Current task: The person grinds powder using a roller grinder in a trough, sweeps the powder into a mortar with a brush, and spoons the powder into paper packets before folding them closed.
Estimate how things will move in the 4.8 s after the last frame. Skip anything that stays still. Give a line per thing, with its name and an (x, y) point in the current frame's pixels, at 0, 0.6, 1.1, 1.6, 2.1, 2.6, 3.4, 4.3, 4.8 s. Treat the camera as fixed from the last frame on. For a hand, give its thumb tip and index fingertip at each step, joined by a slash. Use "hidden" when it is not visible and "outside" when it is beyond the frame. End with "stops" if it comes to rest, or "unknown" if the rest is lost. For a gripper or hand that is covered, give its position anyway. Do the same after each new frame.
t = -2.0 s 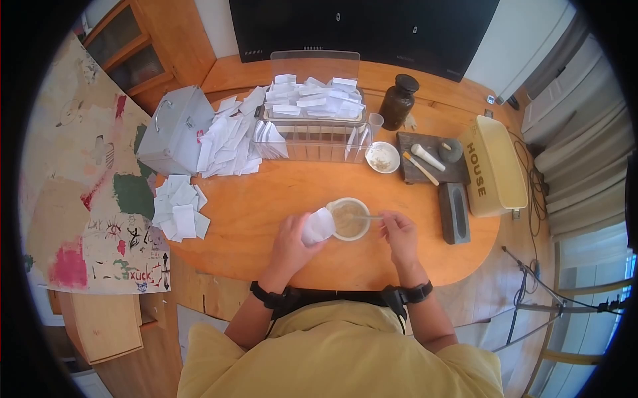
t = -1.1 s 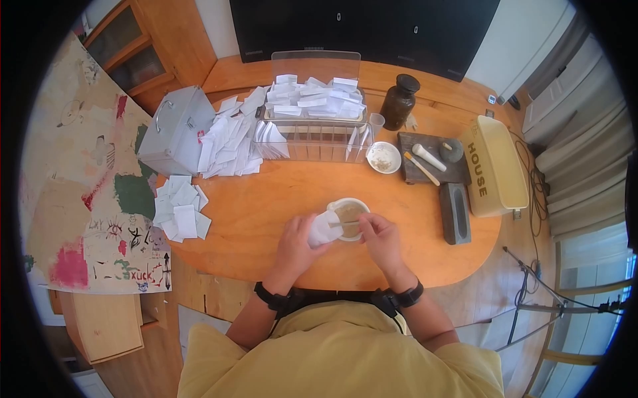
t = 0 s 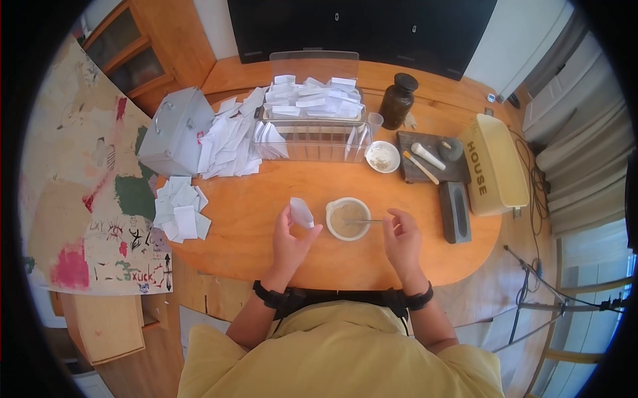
white paper packet: (301, 214) (325, 226) (330, 241) (332, 231) (345, 126) (352, 126) (353, 136) (351, 149) (352, 142)
left hand: (319, 227)/(294, 206) (328, 234)/(319, 220) (318, 223)/(323, 218) (324, 219)/(321, 217) (332, 120)/(329, 120) (341, 115)/(339, 115) (347, 130)/(344, 131) (350, 134)/(345, 131) (305, 138)/(299, 139)
right hand: (385, 220)/(389, 213) (330, 242)/(331, 235) (336, 237)/(330, 239) (347, 238)/(346, 237) (371, 239)/(371, 239) (372, 242)/(371, 241) (372, 243)/(370, 243) (376, 242)/(374, 242) (381, 225)/(384, 221)

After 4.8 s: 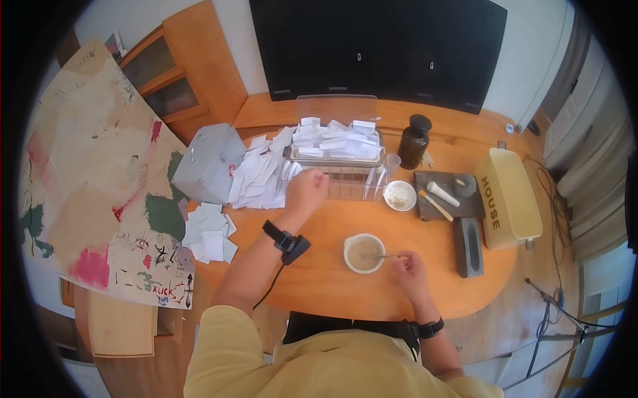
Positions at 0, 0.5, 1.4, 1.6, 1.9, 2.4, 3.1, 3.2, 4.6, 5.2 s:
white paper packet: hidden hidden (253, 189) (252, 188) (254, 188) (257, 189) (350, 244) (351, 245) (332, 253) (337, 255)
left hand: (327, 178)/(321, 178) (239, 189)/(232, 190) (259, 200)/(248, 191) (258, 203)/(245, 191) (261, 200)/(243, 187) (265, 204)/(244, 186) (344, 261)/(342, 230) (344, 262)/(342, 231) (330, 267)/(325, 242) (335, 269)/(331, 244)
right hand: (394, 260)/(398, 256) (392, 257)/(389, 257) (386, 257)/(382, 254) (386, 259)/(383, 255) (387, 267)/(383, 261) (394, 263)/(391, 257) (397, 247)/(391, 245) (396, 248)/(389, 245) (392, 255)/(386, 257) (400, 246)/(393, 247)

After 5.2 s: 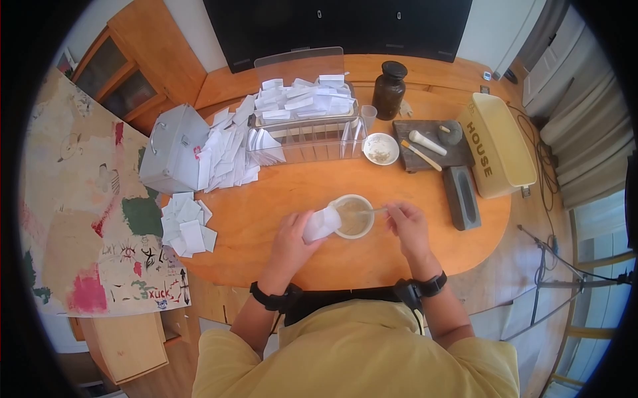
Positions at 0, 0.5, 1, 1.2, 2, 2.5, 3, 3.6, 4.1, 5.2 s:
small metal spoon: (368, 211) (346, 215) (367, 208) (364, 213) (346, 214) (342, 219) (370, 212) (381, 217) stops
white paper packet: (322, 224) (323, 223) (317, 221) (315, 221) (324, 223) (325, 223) (309, 216) (328, 212) (335, 230) (325, 123)
right hand: (390, 205)/(382, 206) (366, 216)/(360, 213) (380, 207)/(375, 205) (378, 209)/(371, 211) (365, 211)/(358, 211) (365, 224)/(358, 217) (384, 209)/(379, 209) (332, 227)/(338, 219) (341, 221)/(340, 227) (377, 234)/(373, 240)

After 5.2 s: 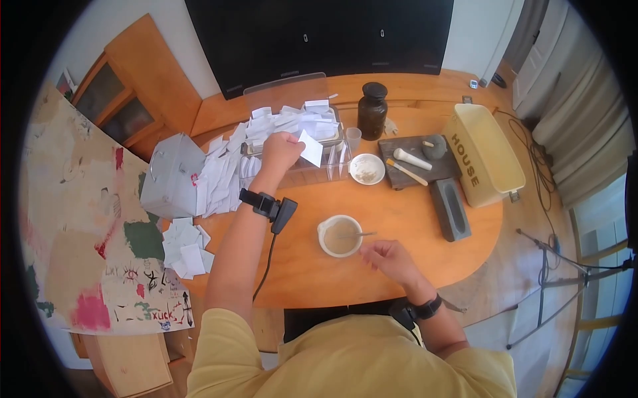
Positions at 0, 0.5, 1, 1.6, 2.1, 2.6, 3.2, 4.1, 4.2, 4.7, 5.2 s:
small metal spoon: (358, 235) (358, 235) (358, 234) (351, 236) (342, 241) (336, 243) (348, 222) (335, 237) (331, 238) (331, 236) (347, 230)
white paper packet: (310, 148) (313, 147) (317, 152) (318, 168) stops
white paper packet: hidden hidden hidden hidden hidden (201, 199) (291, 218) (318, 235) (316, 235) (315, 237) (307, 235)
left hand: (301, 145)/(296, 145) (306, 139)/(303, 137) (313, 148)/(311, 148) (316, 154)/(311, 154) (212, 193)/(202, 192) (196, 207)/(192, 203) (279, 244)/(282, 239) (323, 260)/(308, 242) (322, 258)/(306, 238) (318, 252)/(307, 217) (315, 249)/(301, 215)
right hand: (363, 251)/(360, 257) (370, 245)/(368, 249) (365, 231)/(363, 228) (367, 235)/(363, 232) (371, 241)/(367, 237) (368, 243)/(365, 238) (386, 219)/(380, 219) (356, 229)/(348, 230) (350, 231)/(344, 231) (355, 225)/(348, 226) (369, 227)/(366, 226)

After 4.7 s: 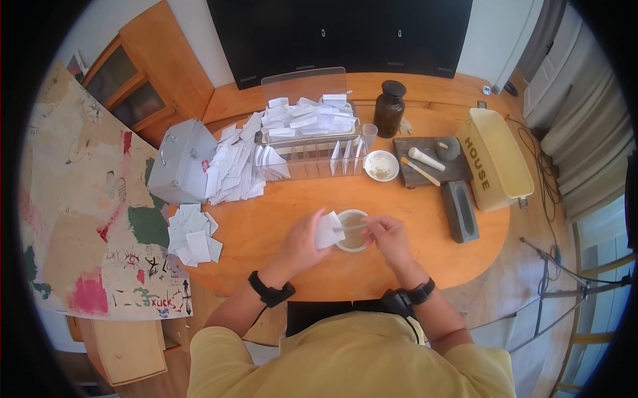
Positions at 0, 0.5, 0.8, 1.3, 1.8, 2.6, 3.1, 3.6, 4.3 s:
small metal spoon: (352, 227) (366, 223) (368, 233) (374, 227) (351, 225) (373, 230) (376, 226) (350, 225) (372, 229)
white paper packet: (329, 230) (321, 227) (320, 230) (322, 230) (331, 232) (319, 228) (323, 230) (331, 232) (314, 221)
left hand: (331, 245)/(322, 209) (327, 241)/(316, 207) (325, 245)/(312, 209) (327, 245)/(315, 210) (339, 247)/(325, 211) (327, 243)/(312, 208) (331, 245)/(316, 211) (339, 247)/(324, 213) (331, 236)/(301, 205)
right hand: (370, 219)/(362, 220) (383, 223)/(379, 222) (382, 227)/(377, 229) (393, 221)/(386, 224) (365, 221)/(359, 221) (387, 225)/(384, 226) (392, 218)/(386, 221) (365, 221)/(359, 220) (384, 224)/(378, 223)

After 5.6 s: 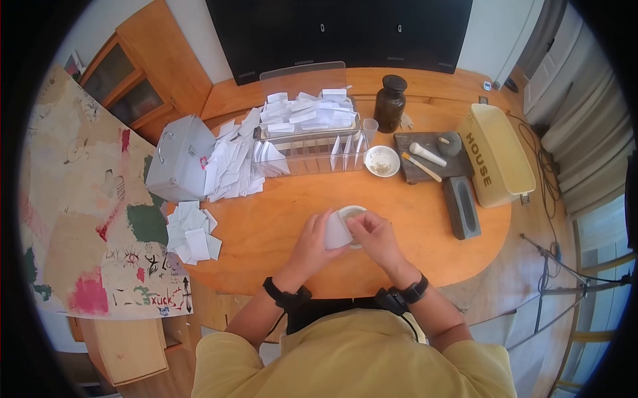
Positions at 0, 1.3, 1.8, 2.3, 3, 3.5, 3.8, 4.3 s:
white paper packet: (337, 231) (337, 234) (318, 173) (331, 136) (325, 151) (323, 156) stops
left hand: (346, 247)/(332, 210) (333, 233)/(332, 213) (309, 170)/(302, 169) (322, 129)/(318, 128) (333, 147)/(328, 146) (333, 143)/(327, 144) (334, 142)/(328, 141) (327, 150)/(318, 149)
right hand: (350, 221)/(349, 226) (349, 233)/(345, 230) (369, 232)/(375, 223) (396, 236)/(400, 233) (393, 238)/(397, 236) (393, 240)/(397, 238) (390, 240)/(394, 238) (379, 229)/(380, 221)

